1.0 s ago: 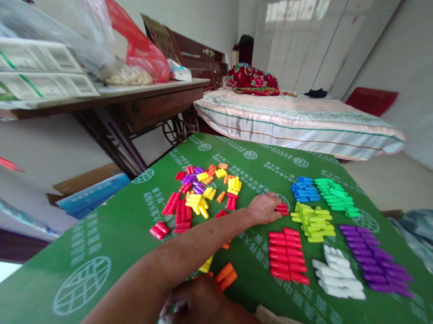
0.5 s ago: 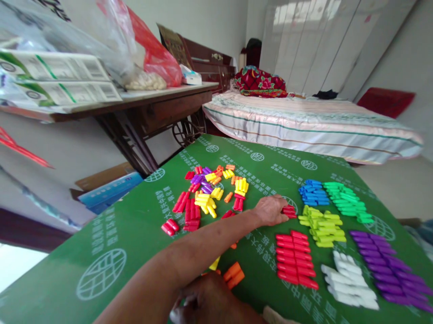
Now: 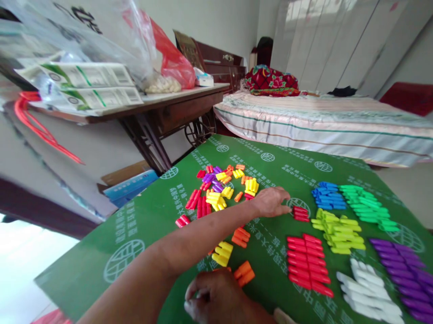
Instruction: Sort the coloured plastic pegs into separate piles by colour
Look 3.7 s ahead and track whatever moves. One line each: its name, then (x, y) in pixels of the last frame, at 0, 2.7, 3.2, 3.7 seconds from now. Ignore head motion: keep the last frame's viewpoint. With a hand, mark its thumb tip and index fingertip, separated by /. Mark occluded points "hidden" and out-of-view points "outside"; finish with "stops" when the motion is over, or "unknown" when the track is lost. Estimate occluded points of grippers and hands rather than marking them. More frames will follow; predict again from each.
left hand: (290, 212)/(287, 204) (293, 199)/(300, 202) (247, 194)/(251, 196) (205, 215)/(198, 212)

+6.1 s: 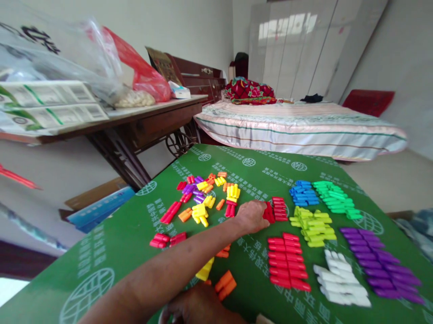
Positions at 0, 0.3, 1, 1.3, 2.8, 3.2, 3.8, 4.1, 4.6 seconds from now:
small red peg cluster: (178, 238) (178, 238) (178, 238) (180, 242) (266, 198) (267, 198) (267, 202) stops
left hand: (269, 225)/(264, 217) (254, 216)/(252, 209) (174, 253)/(176, 249) (177, 249)/(182, 246) (267, 194)/(260, 192) (265, 194)/(258, 194) (247, 191)/(239, 196) (184, 203)/(177, 212) (124, 270)/(124, 277)

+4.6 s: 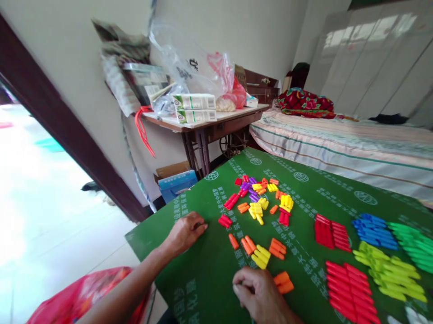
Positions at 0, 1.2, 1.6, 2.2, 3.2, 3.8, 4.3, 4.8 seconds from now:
left hand: (205, 225)/(203, 230) (198, 239)/(199, 239) (198, 238)/(200, 238) (199, 237)/(200, 236) (199, 237)/(199, 238) (216, 200)/(216, 204) (226, 179)/(228, 180) (231, 180)/(231, 182)
right hand: (236, 289)/(233, 293) (237, 276)/(233, 279) (237, 275)/(233, 278) (236, 276)/(233, 279) (237, 279)/(233, 282) (238, 281)/(233, 285) unknown

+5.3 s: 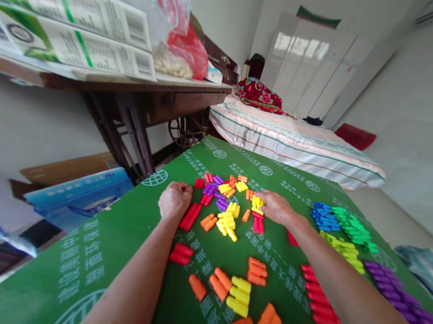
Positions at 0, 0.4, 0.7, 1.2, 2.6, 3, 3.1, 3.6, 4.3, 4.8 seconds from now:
small yellow peg cluster: (258, 197) (276, 194) (305, 190) (302, 196) (306, 201) stops
yellow peg cluster: (257, 203) (257, 203) (257, 203) (257, 203) (257, 203) (257, 203) (257, 203) (258, 196) (272, 192) (293, 195)
right hand: (263, 208)/(253, 199) (278, 201)/(275, 192) (306, 195)/(304, 189) (300, 200)/(300, 199) (302, 197)/(305, 199) (300, 194)/(305, 199) (294, 191)/(299, 195) (250, 200)/(259, 198) (271, 194)/(266, 185) (289, 193)/(288, 188)

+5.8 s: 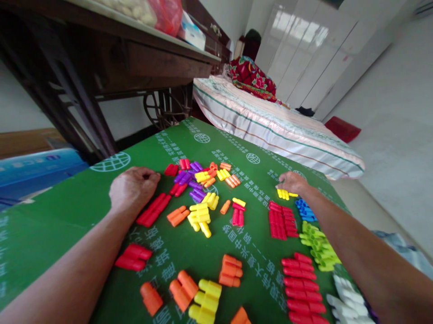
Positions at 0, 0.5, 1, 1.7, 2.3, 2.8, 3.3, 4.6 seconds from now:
yellow peg cluster: (223, 175) (223, 175) (223, 175) (220, 172) (271, 172) (283, 183) hidden (284, 185)
right hand: (278, 187)/(280, 184) (262, 181)/(263, 180) (236, 193)/(237, 192) (221, 177)/(221, 170) (269, 175)/(272, 173) (283, 183)/(286, 184) (268, 172)/(270, 174) (214, 178)/(207, 173)

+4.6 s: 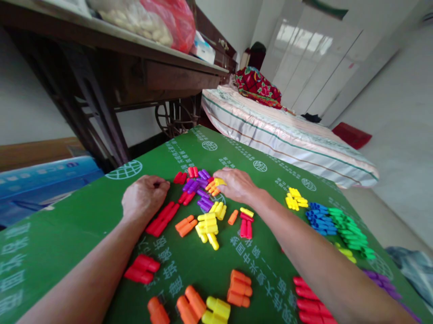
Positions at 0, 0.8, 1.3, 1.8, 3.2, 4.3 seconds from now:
yellow peg cluster: (219, 182) (296, 193) stops
yellow peg cluster: (219, 211) (219, 211) (219, 211) (219, 211) (278, 186) (283, 188)
right hand: (222, 186)/(216, 181) (292, 188)/(297, 191) (288, 181)/(291, 184) (255, 197)/(257, 198) (282, 192)/(272, 185) (282, 192)/(279, 186)

